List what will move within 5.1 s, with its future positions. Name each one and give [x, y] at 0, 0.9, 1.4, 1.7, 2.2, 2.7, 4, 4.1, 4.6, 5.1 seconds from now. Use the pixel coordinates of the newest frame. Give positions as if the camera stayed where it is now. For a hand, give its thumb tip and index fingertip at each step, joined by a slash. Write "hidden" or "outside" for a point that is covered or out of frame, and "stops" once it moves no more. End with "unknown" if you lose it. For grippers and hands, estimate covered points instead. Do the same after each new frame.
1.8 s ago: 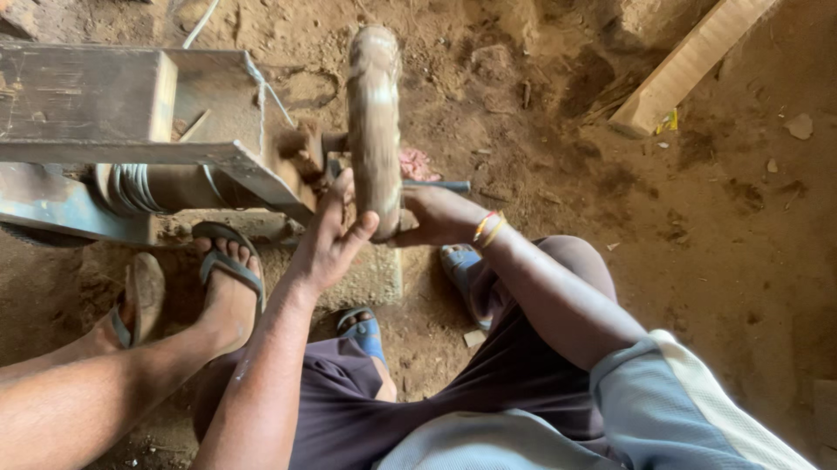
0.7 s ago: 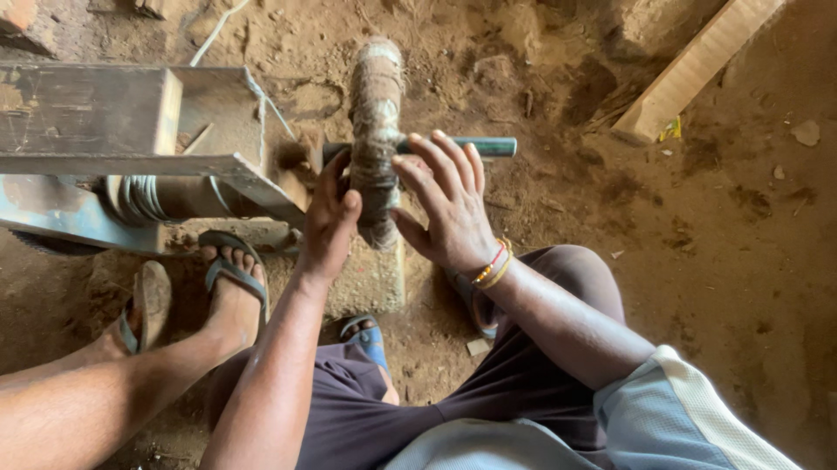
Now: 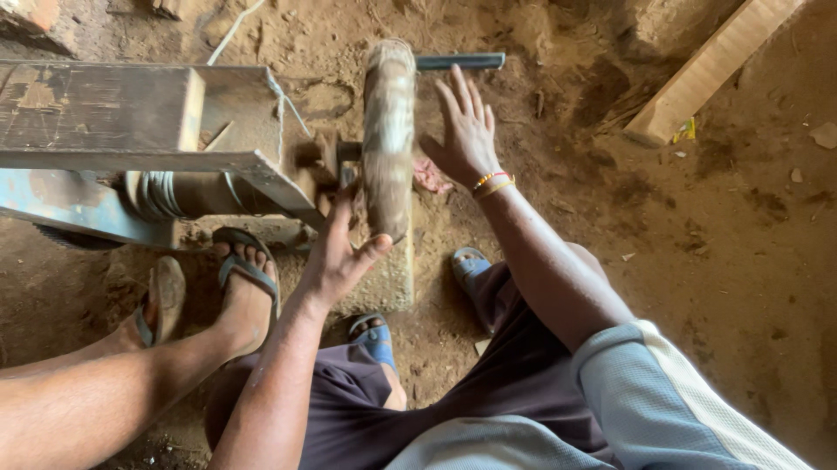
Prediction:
left hand: [379, 247]/[358, 174] [409, 251]/[395, 215] [381, 203]/[365, 178] [372, 212]/[343, 151] [376, 236]/[349, 166] [380, 236]/[364, 166] [377, 214]/[359, 145] [379, 220]/[355, 150] [380, 228]/[352, 172] [399, 235]/[385, 198]
right hand: [426, 143]/[441, 83] [422, 178]/[426, 135] [407, 230]/[410, 166] [406, 208]/[409, 153] [418, 123]/[430, 64] [408, 250]/[392, 201] [401, 211]/[403, 152] [400, 200]/[404, 142] [432, 123]/[443, 61] [405, 257]/[393, 205]

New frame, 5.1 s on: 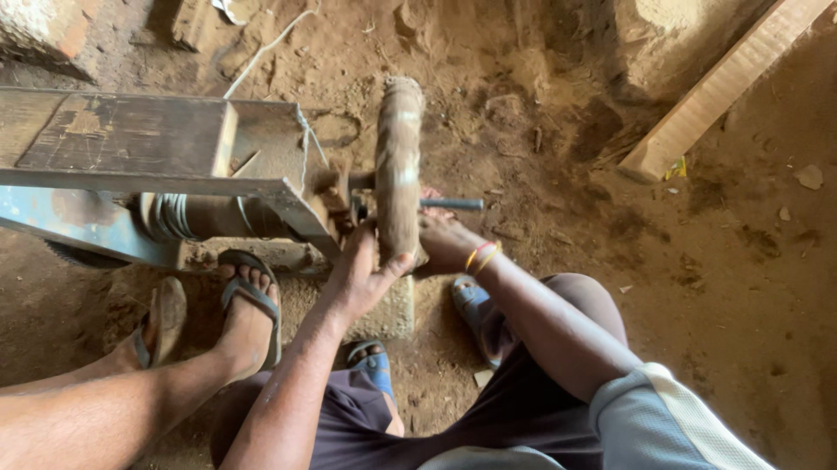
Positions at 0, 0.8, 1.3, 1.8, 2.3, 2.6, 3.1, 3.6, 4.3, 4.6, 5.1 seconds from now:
left hand: [409, 254]/[395, 218] [401, 250]/[380, 223] [385, 241]/[374, 176] [397, 258]/[386, 227] [405, 250]/[394, 217] [407, 254]/[392, 228] [406, 277]/[395, 247] [397, 232]/[392, 233] [366, 223]/[382, 202] [384, 246]/[387, 230] [399, 260]/[390, 236]
right hand: [411, 276]/[401, 225] [402, 252]/[417, 185] [414, 219]/[414, 171] [429, 159]/[438, 106] [416, 260]/[405, 202] [399, 277]/[388, 221] [440, 182]/[415, 169] [392, 274]/[406, 205] [382, 271]/[384, 226] [396, 203]/[404, 156] [421, 162]/[418, 121]

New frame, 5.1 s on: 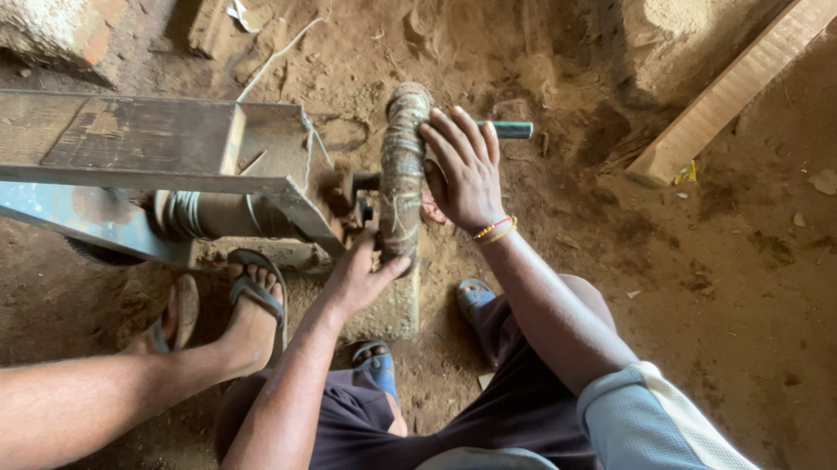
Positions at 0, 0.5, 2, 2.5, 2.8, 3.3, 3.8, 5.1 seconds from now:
left hand: [405, 260]/[397, 237] [407, 260]/[397, 235] [387, 217]/[398, 210] [378, 229]/[378, 178] [377, 241]/[378, 196] [405, 263]/[398, 241] [376, 225]/[393, 189] [409, 243]/[366, 182]
right hand: [428, 164]/[425, 124] [420, 213]/[420, 173] [393, 271]/[407, 207] [385, 275]/[383, 216] [387, 205]/[394, 141] [399, 232]/[397, 202] [388, 266]/[399, 203] [414, 257]/[425, 190]

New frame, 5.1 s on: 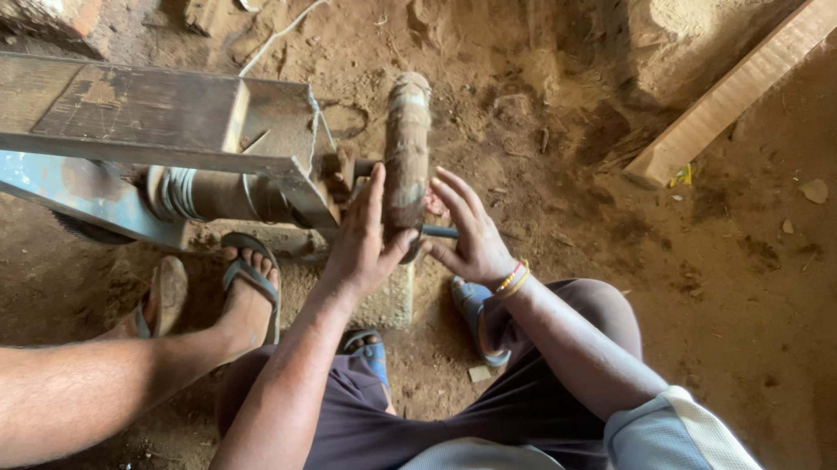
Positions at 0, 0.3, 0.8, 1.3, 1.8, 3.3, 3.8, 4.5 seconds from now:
left hand: [414, 233]/[374, 169] [395, 219]/[373, 171] [418, 247]/[381, 182] [412, 248]/[389, 221] [405, 197]/[393, 170] [414, 234]/[380, 182] [422, 237]/[380, 179] [419, 239]/[378, 180]
right hand: [421, 248]/[435, 179] [398, 273]/[400, 213] [400, 219]/[415, 154] [421, 222]/[435, 167] [402, 272]/[410, 209] [423, 200]/[430, 148] [401, 265]/[392, 227] [428, 203]/[424, 168]

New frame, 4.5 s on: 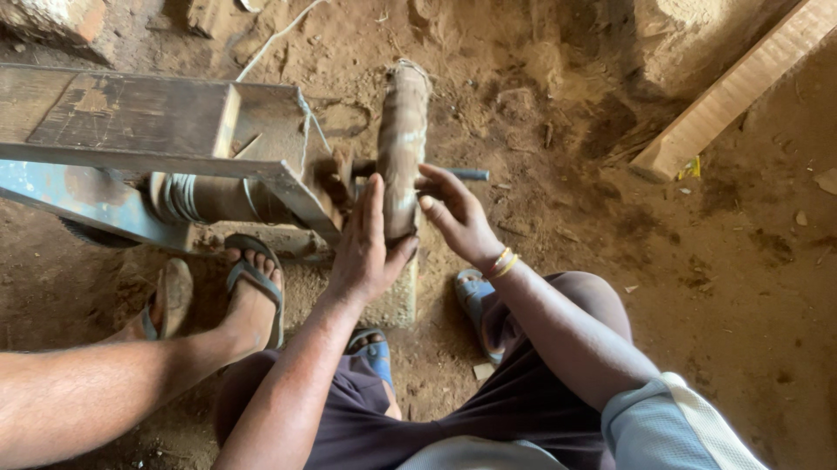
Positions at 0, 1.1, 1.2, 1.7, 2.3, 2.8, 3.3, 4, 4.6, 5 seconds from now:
left hand: [417, 239]/[374, 181] [419, 190]/[364, 136] [397, 198]/[348, 140] [424, 265]/[402, 209] [407, 242]/[395, 217] [377, 211]/[377, 165] [419, 242]/[384, 188] [420, 244]/[372, 186] [423, 245]/[380, 184] [413, 243]/[371, 185]
right hand: [424, 203]/[420, 169] [400, 264]/[405, 215] [396, 261]/[403, 210] [403, 217]/[424, 166] [403, 230]/[427, 163] [400, 243]/[402, 178] [415, 168]/[417, 122] [424, 188]/[434, 128] [400, 253]/[388, 226] [408, 239]/[397, 209]

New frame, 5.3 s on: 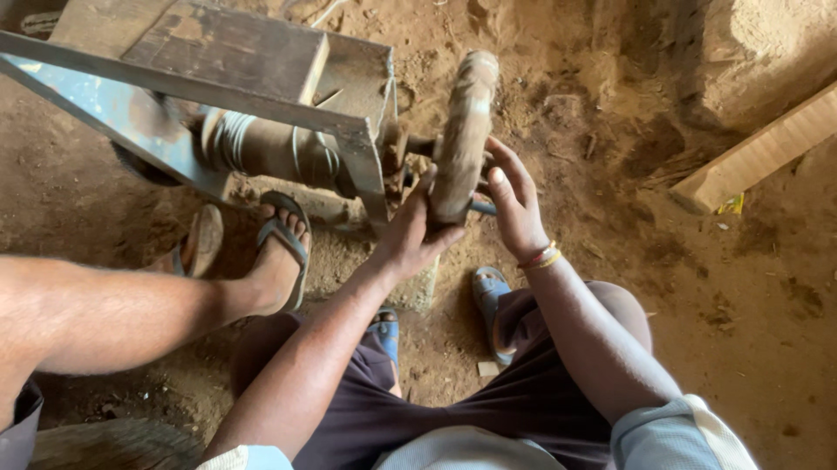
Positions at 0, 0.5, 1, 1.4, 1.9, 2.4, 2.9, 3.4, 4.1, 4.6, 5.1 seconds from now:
left hand: [465, 233]/[432, 166] [462, 205]/[434, 153] [432, 190]/[425, 138] [468, 244]/[459, 182] [464, 236]/[444, 186] [443, 204]/[434, 147] [457, 238]/[439, 178] [463, 229]/[432, 161] [465, 227]/[441, 160] [462, 215]/[441, 176] [465, 171]/[442, 122]
right hand: [494, 176]/[485, 144] [462, 224]/[488, 165] [435, 240]/[466, 179] [446, 207]/[485, 140] [477, 205]/[495, 159] [469, 201]/[480, 156] [501, 135]/[507, 89] [457, 231]/[457, 186] [480, 189]/[465, 166] [466, 223]/[466, 187] [469, 256]/[473, 218]

